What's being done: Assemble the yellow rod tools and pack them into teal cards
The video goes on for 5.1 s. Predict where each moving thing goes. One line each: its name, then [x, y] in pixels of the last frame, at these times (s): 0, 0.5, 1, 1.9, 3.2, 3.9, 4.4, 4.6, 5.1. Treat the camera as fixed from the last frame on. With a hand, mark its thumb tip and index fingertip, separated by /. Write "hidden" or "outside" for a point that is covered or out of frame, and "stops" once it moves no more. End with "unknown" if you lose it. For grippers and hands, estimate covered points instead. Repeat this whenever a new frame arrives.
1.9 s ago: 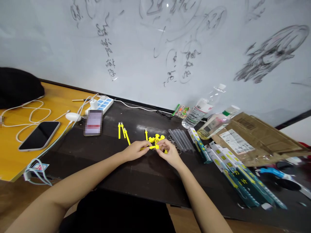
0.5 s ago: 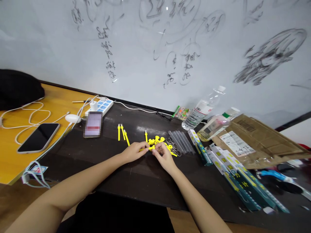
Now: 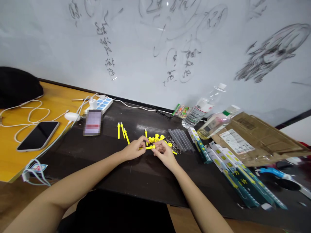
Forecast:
yellow rod with clear tip: [149, 148] [149, 148] [151, 151] [154, 145] [148, 148] [144, 144] [145, 146] stops
left hand: [145, 150]/[149, 144] [148, 149]/[150, 149] [146, 154]/[152, 147] [146, 140]/[149, 145] [150, 151]/[151, 150] [145, 145]/[149, 143] [147, 148]/[149, 146] stops
right hand: [152, 150]/[154, 146] [158, 146]/[160, 144] [148, 152]/[151, 150] [162, 142]/[161, 141] [155, 146]/[154, 144] [174, 147]/[173, 148] [174, 145]/[172, 145] [173, 145]/[172, 145] [170, 145]/[168, 145]

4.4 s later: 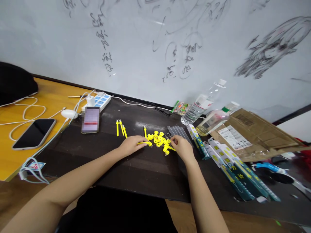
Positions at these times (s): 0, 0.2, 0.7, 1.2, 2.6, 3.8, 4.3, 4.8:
right hand: [173, 142]/[171, 142] [172, 141]/[171, 141] [170, 141]/[167, 142] [171, 140]/[169, 140] [176, 146]/[176, 146] [174, 148]/[172, 147] [173, 142]/[173, 143] [176, 134]/[178, 135]

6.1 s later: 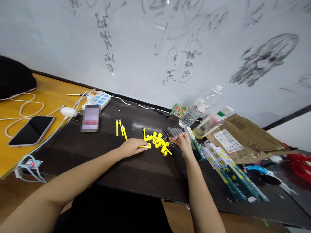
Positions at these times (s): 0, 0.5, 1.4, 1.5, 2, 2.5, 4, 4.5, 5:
yellow rod with clear tip: [144, 146] [144, 147] [144, 146] [144, 146] [144, 146] [144, 146] [145, 146] [140, 141] [144, 146]
thin string loop: [173, 142] [175, 141] [149, 148] [149, 148] [149, 148] [149, 148] [148, 148] [169, 136] [148, 147]
left hand: [147, 149]/[148, 147] [147, 149]/[148, 148] [147, 148]/[147, 148] [146, 148]/[146, 148] [146, 147]/[143, 148] [145, 148]/[141, 148] [144, 148]/[140, 148] [143, 142]/[140, 144] [145, 147]/[142, 147]
right hand: [179, 133]/[179, 136] [179, 132]/[179, 135] [150, 146]/[154, 148] [150, 146]/[154, 148] [148, 146]/[151, 149] [148, 147]/[151, 151] [147, 146]/[151, 150] [169, 137]/[167, 144] [152, 145]/[153, 149]

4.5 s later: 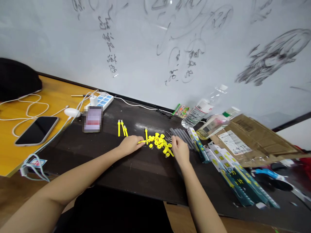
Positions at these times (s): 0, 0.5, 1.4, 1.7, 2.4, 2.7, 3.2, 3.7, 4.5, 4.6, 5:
yellow rod with clear tip: [142, 142] [146, 146] [146, 150] [147, 150] [147, 149] [147, 149] [147, 147] [144, 142] [148, 141] [145, 141] [146, 144]
thin string loop: [172, 137] [150, 148] [148, 151] [147, 153] [148, 152] [148, 152] [148, 153] [152, 149] [145, 155] stops
left hand: [145, 143]/[142, 144] [147, 148]/[143, 148] [147, 152]/[145, 151] [148, 152]/[144, 152] [146, 150]/[144, 149] [146, 150]/[146, 149] [148, 149]/[146, 149] [151, 147]/[148, 153] [148, 143]/[146, 148] [147, 141]/[146, 147] [149, 143]/[146, 149]
right hand: [171, 138]/[170, 145] [154, 145]/[155, 150] [150, 149]/[152, 154] [150, 148]/[154, 154] [150, 147]/[155, 153] [151, 147]/[154, 153] [148, 147]/[153, 152] [153, 143]/[156, 149] [147, 152]/[150, 157] stops

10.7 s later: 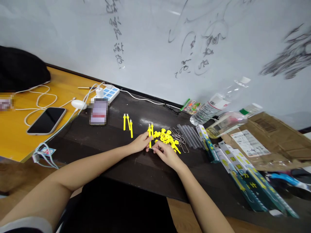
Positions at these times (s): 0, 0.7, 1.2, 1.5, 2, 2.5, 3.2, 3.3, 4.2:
yellow rod with clear tip: [150, 137] [151, 140] [151, 140] [152, 140] [151, 143] [152, 143] [152, 145] [152, 145] [150, 148]
thin string loop: [152, 150] [151, 150] [151, 150] [152, 150] [151, 150] [148, 151] [139, 158] [139, 158] hidden
left hand: [154, 138]/[151, 141] [154, 139]/[152, 142] [154, 140]/[152, 143] [155, 140]/[153, 143] [156, 139]/[153, 145] [156, 139]/[155, 145] [157, 141]/[153, 146] [157, 140]/[154, 146] [154, 142]/[152, 148]

